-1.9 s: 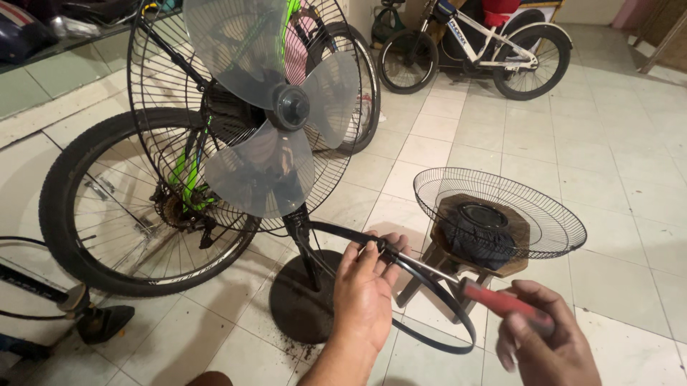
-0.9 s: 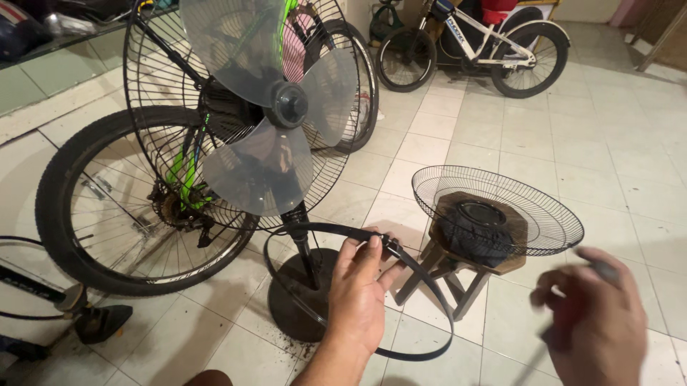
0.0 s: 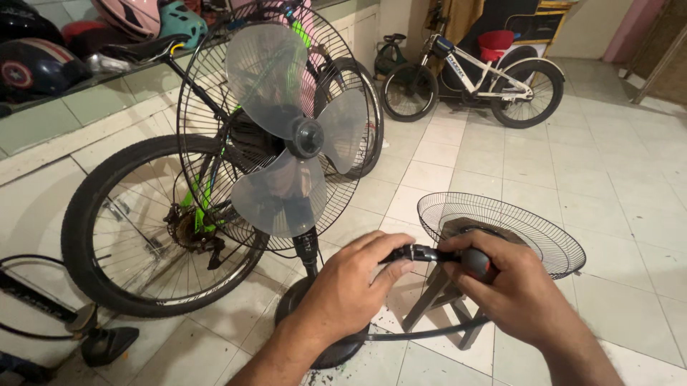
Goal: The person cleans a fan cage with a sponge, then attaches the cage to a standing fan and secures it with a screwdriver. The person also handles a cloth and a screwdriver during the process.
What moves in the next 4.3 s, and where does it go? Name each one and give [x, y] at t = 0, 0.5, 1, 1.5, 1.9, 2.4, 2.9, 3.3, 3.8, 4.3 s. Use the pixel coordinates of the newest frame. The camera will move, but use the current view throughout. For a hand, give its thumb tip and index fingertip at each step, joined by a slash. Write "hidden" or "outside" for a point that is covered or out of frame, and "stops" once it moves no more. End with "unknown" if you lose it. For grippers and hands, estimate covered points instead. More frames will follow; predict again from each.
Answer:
black plastic fan rim ring: [395, 292] [390, 292] [352, 251] [282, 121] [276, 137] [282, 144] [280, 143] [283, 136] [278, 132] [290, 141]
red-handled screwdriver: [474, 265] [480, 255] [465, 201] [425, 157] [399, 109] [348, 32] [338, 34] [341, 32] [355, 31] [365, 29]
left hand: [413, 262]/[409, 236] [409, 262]/[406, 240] [382, 173]/[372, 156] outside outside/[239, 0] [266, 1]/[244, 3] outside/[249, 7] [271, 6]/[251, 10] [216, 67]/[194, 64] [183, 108]/[164, 102]
right hand: [449, 270]/[442, 250] [453, 261]/[448, 241] [434, 202]/[439, 169] [398, 154]/[405, 136] [375, 110]/[388, 96] [339, 48]/[344, 23] [331, 44]/[331, 20] [334, 35]/[335, 26] [343, 41]/[344, 23] [354, 41]/[353, 20]

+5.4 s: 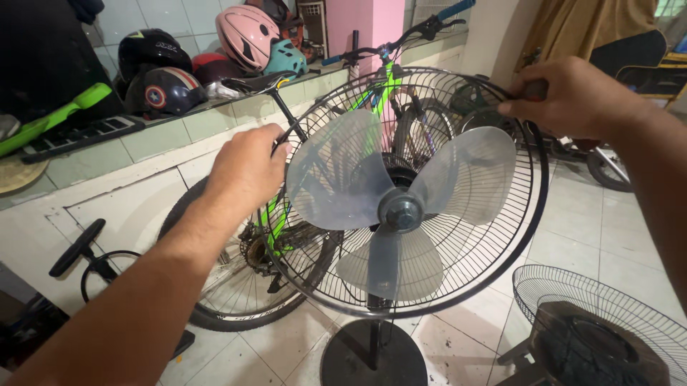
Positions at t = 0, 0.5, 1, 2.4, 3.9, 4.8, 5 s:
black plastic fan rim ring: [404, 193] [407, 198] [393, 197] [401, 192] [396, 182] [398, 178] [403, 180]
red-handled screwdriver: [535, 91] [535, 93] [534, 91] [573, 181] [531, 297] [526, 292] [543, 271]
left hand: [291, 147]/[280, 146] [289, 148]/[287, 147] [290, 139]/[294, 120] [285, 158]/[279, 150] [336, 294]/[340, 299] [322, 279]/[328, 282] [302, 259]/[304, 261]
right hand: [506, 112]/[512, 102] [505, 114]/[514, 110] [502, 111]/[515, 99] [510, 134]/[521, 119] [489, 245]/[495, 254] [493, 239]/[497, 248] [506, 218]/[509, 226]

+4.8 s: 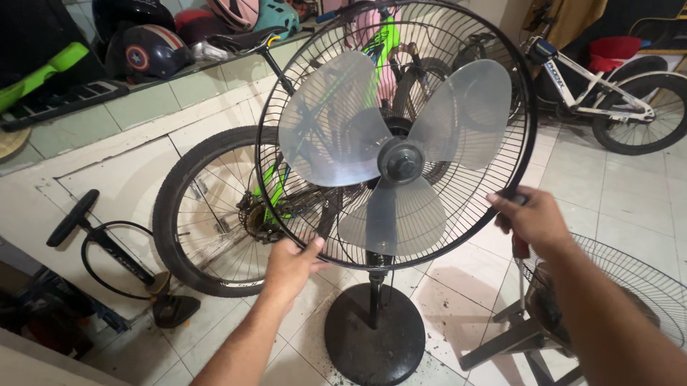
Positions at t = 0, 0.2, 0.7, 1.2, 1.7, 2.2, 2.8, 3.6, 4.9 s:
black plastic fan rim ring: [395, 135] [399, 136] [404, 142] [404, 139] [408, 109] [396, 139] [396, 150] [403, 153] [392, 144]
red-handled screwdriver: [521, 248] [539, 227] [560, 194] [569, 162] [578, 129] [560, 160] [568, 161] [528, 93] [575, 158]
left hand: [318, 239]/[324, 242] [297, 219]/[299, 221] [276, 167]/[271, 178] [283, 94]/[277, 100] [324, 35]/[327, 24] [291, 76]/[288, 53] [345, 30]/outside [353, 14]/[359, 6] [298, 65]/[295, 53]
right hand: [490, 197]/[494, 206] [504, 175]/[507, 184] [522, 141]/[525, 148] [521, 112]/[535, 112] [536, 69]/[542, 68] [516, 108]/[529, 101] [516, 111]/[528, 103] [465, 8]/[462, 7] [519, 91]/[527, 88]

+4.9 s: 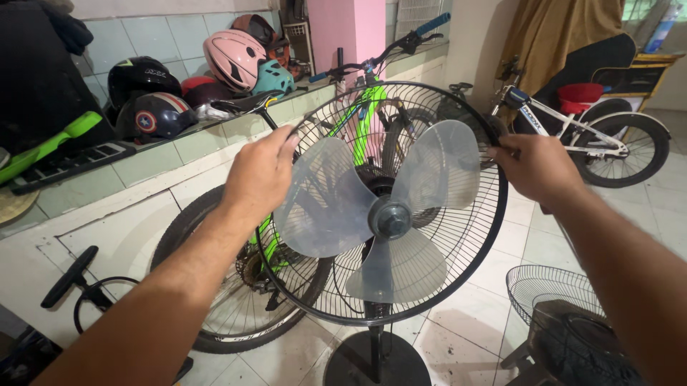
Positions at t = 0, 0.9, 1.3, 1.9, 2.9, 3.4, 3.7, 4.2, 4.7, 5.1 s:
red-handled screwdriver: [549, 209] [536, 263] [525, 277] [523, 295] [499, 321] [491, 332] [479, 344] [456, 362] [453, 368] [460, 362]
left hand: [296, 141]/[293, 130] [268, 221]/[267, 233] [270, 246]/[270, 256] [277, 268]/[279, 282] [314, 298]/[326, 298] [328, 303]/[337, 300] [343, 308]/[346, 300] [366, 316]/[368, 306] [372, 315]/[376, 307] [360, 312]/[360, 305]
right hand: [490, 152]/[497, 148] [493, 203]/[495, 211] [493, 213]/[488, 227] [488, 230]/[487, 245] [474, 257]/[467, 265] [465, 266]/[462, 277] [454, 279]/[451, 290] [431, 298]/[431, 305] [418, 306]/[419, 321] [425, 300]/[425, 315]

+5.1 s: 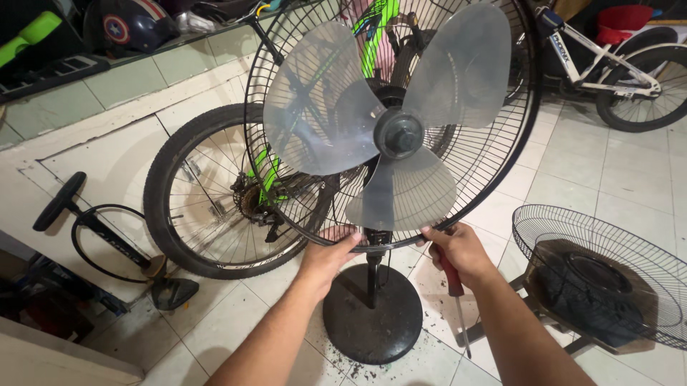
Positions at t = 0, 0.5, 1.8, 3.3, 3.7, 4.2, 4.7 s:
black plastic fan rim ring: [393, 109] [393, 106] [404, 92] [382, 126] [379, 113] [391, 104] [390, 102]
left hand: [356, 236]/[357, 230] [332, 222]/[328, 211] outside outside outside outside outside
right hand: [425, 227]/[423, 241] [430, 223]/[428, 235] [423, 217]/[424, 230] stops

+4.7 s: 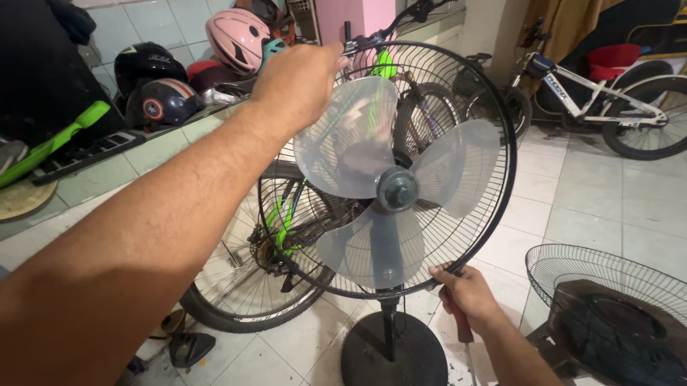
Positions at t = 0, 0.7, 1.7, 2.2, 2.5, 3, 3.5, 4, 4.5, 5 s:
black plastic fan rim ring: [386, 169] [388, 174] [382, 189] [379, 191] [379, 183] [387, 181] [387, 180] stops
red-handled screwdriver: [464, 329] [464, 331] [534, 253] [547, 149] [489, 44] [447, 23] [439, 25] [441, 23] [429, 27] [430, 18]
left hand: [342, 65]/[332, 66] [325, 75]/[330, 63] [322, 80]/[326, 67] [319, 87]/[324, 75] [323, 86]/[327, 73] [322, 89]/[327, 73] [325, 92]/[331, 69] [328, 97]/[335, 71] stops
right hand: [432, 268]/[432, 281] [433, 271]/[432, 283] [554, 219]/[548, 219] [623, 107]/[603, 114] outside/[548, 33] outside outside outside outside outside

